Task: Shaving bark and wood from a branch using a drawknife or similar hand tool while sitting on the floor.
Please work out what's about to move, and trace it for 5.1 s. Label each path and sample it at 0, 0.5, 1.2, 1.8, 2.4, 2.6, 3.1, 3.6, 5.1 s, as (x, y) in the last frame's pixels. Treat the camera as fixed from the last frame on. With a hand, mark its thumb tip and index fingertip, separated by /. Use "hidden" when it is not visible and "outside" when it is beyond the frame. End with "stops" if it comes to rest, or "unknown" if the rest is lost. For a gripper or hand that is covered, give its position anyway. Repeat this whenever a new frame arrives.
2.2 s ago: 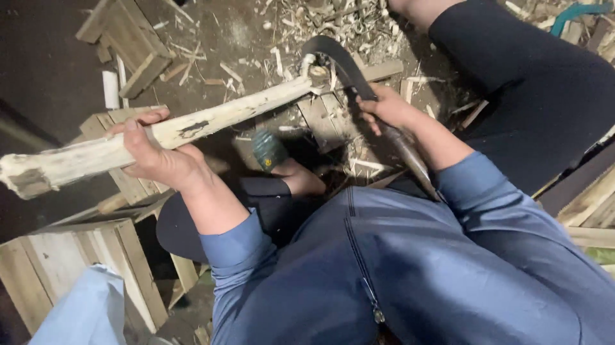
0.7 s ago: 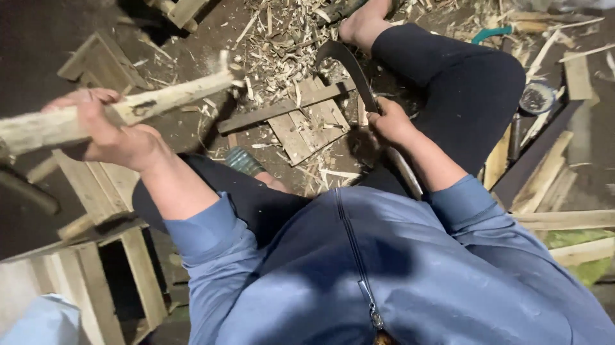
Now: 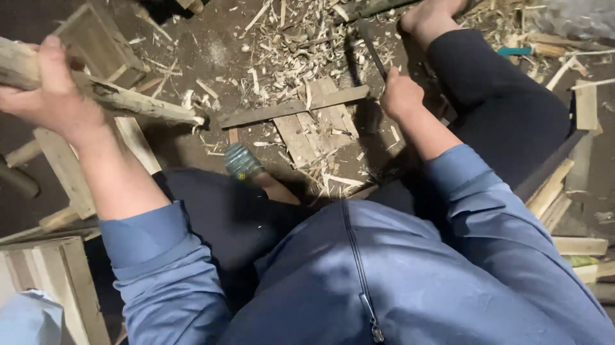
pale peeled branch: (82, 89) (93, 120) (113, 124) (103, 126) (115, 128) (110, 128) (111, 153) (106, 149) (163, 41)
long-handled billhook: (388, 81) (385, 96) (385, 96) (385, 96) (385, 96) (385, 96) (385, 96) (386, 94) (337, 104)
narrow wooden slat: (295, 106) (285, 103) (291, 39) (291, 39) (273, 31) (269, 36) (269, 83) (276, 76) (276, 76)
left hand: (50, 45)/(12, 54) (68, 94)/(60, 91) (93, 112)/(88, 104) (89, 114)/(74, 109) (98, 121)/(78, 116) (97, 127)/(79, 120) (85, 155)/(64, 144) (30, 187)/(35, 172) (151, 20)/(127, 1)
right hand: (392, 90)/(396, 78) (330, 97)/(318, 84) (339, 84)/(329, 55) (320, 125)/(317, 131) (337, 47)/(332, 29) (344, 49)/(338, 29) (319, 78)/(306, 63) (376, 103)/(378, 74) (348, 128)/(340, 119)

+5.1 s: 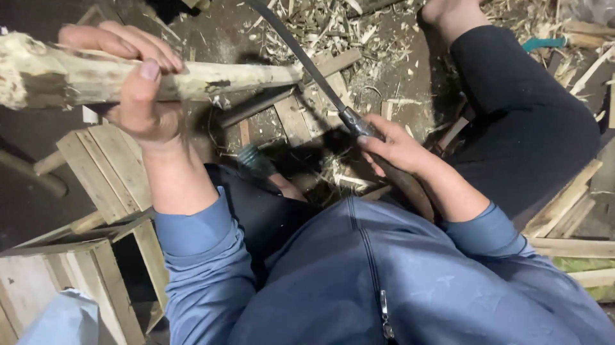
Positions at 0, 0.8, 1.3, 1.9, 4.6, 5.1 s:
pale peeled branch: (159, 81) (133, 70) (116, 63) (131, 81) outside outside
long-handled billhook: (351, 117) (345, 81) (346, 128) (365, 123) (547, 36) (381, 65)
left hand: (145, 62)/(119, 46) (178, 84)/(153, 70) (140, 41)/(110, 26) (122, 58)/(102, 44) outside outside
right hand: (362, 143)/(354, 132) (348, 95)/(336, 85) (356, 146)/(357, 128) (368, 141)/(371, 127) (520, 84)/(539, 39) (379, 93)/(389, 88)

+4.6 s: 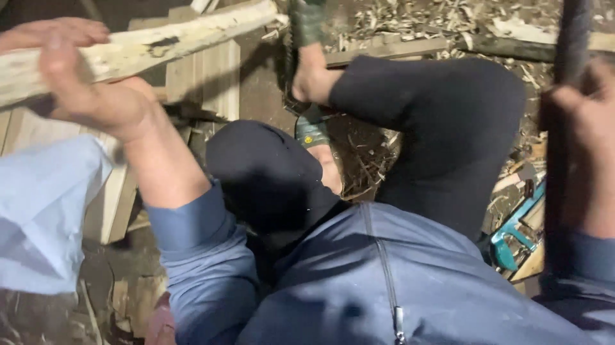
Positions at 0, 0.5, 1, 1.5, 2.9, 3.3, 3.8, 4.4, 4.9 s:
pale peeled branch: (130, 54) outside outside outside outside outside outside stops
long-handled billhook: (572, 62) (437, 65) (420, 91) (393, 84) (408, 101) (400, 73) (387, 92) (388, 98) (387, 91)
left hand: (57, 42)/(49, 37) (41, 22)/outside outside outside outside outside outside outside outside
right hand: (545, 101)/(564, 70) (429, 89)/(437, 89) (419, 115)/(421, 115) (399, 115)/(408, 105) (406, 112)/(419, 108) (397, 92)/(411, 86) (388, 109)/(398, 114) (389, 114)/(396, 124) (388, 107)/(407, 97)

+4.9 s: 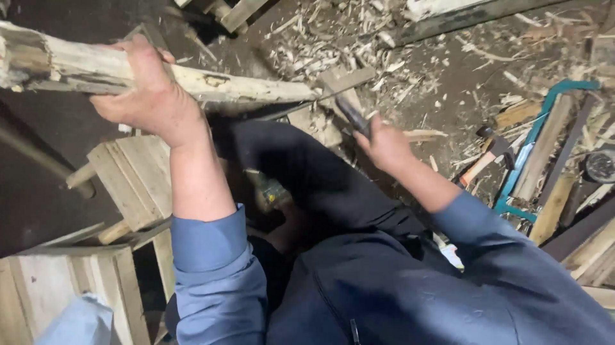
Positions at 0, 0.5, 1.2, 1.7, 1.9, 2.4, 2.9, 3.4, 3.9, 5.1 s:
pale peeled branch: (159, 78) (168, 83) (167, 83) (162, 80) (164, 85) (156, 77) (159, 88) (152, 82) (156, 67) (186, 80)
long-handled billhook: (357, 120) (361, 106) (353, 124) (367, 103) (364, 131) (366, 100) (362, 122) (358, 137) (338, 110) (355, 118)
left hand: (137, 44)/(125, 50) (131, 48)/(120, 52) (148, 56)/(123, 56) (170, 58)/(136, 52) (175, 57)/(133, 38) (163, 57)/(131, 39) (155, 56)/(122, 41) (161, 58)/(131, 49) (173, 53)/(136, 35) (163, 58)/(174, 65)
right hand: (363, 138)/(381, 120) (364, 135)/(381, 126) (356, 142)/(372, 137) (368, 130)/(382, 119) (370, 141)/(388, 132) (369, 130)/(382, 123) (366, 138)/(380, 129) (360, 145)/(372, 155) (344, 131)/(364, 127) (364, 142)/(374, 147)

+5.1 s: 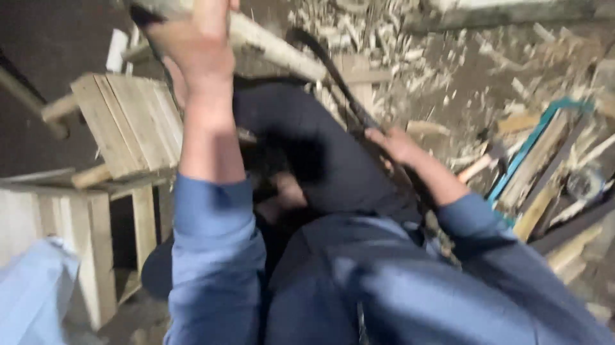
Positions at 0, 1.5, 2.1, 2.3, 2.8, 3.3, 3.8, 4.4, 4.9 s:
pale peeled branch: (235, 31) (241, 46) (222, 54) (231, 61) (223, 52) (228, 53) (225, 56) (231, 58) (218, 55)
long-handled billhook: (365, 120) (369, 123) (365, 117) (358, 139) (364, 118) (365, 132) (360, 138) (359, 126) (364, 106)
left hand: outside/(227, 11) (235, 12)/(246, 26) (204, 2)/(209, 11) (211, 10)/(213, 22) (209, 13)/(216, 20) (212, 13)/(221, 19) (210, 12)/(217, 21) (219, 23)/(219, 36) (206, 18)/(217, 37)
right hand: (369, 146)/(375, 153) (371, 145)/(389, 141) (365, 141)/(383, 135) (360, 146)/(375, 145) (369, 141)/(384, 137) (370, 144)/(384, 150) (362, 147)/(380, 148) (363, 146)/(382, 145) (368, 136)/(382, 112)

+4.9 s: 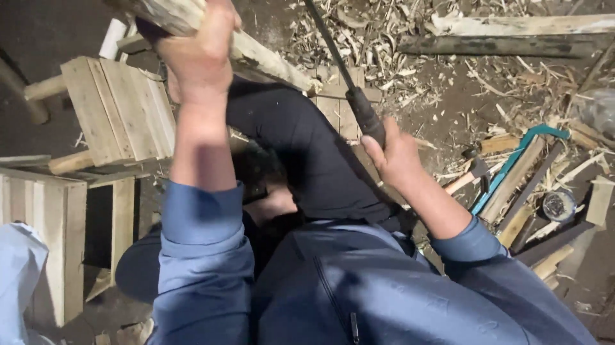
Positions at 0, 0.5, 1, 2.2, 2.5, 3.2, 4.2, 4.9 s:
pale peeled branch: (229, 43) (245, 56) (228, 76) (231, 38) outside (177, 6) outside outside
long-handled billhook: (364, 110) (361, 135) (346, 137) (354, 136) (339, 87) (352, 98) (358, 102) (364, 85)
left hand: (221, 4)/(230, 24) (266, 44)/(240, 17) (257, 80)/(249, 73) (268, 26)/(228, 12) outside outside outside outside
right hand: (366, 140)/(381, 118) (365, 150)/(381, 169) (352, 154)/(362, 157) (355, 151)/(368, 153) (341, 111)/(354, 116) (358, 122)/(371, 88) (358, 124)/(372, 124) (360, 112)/(375, 104)

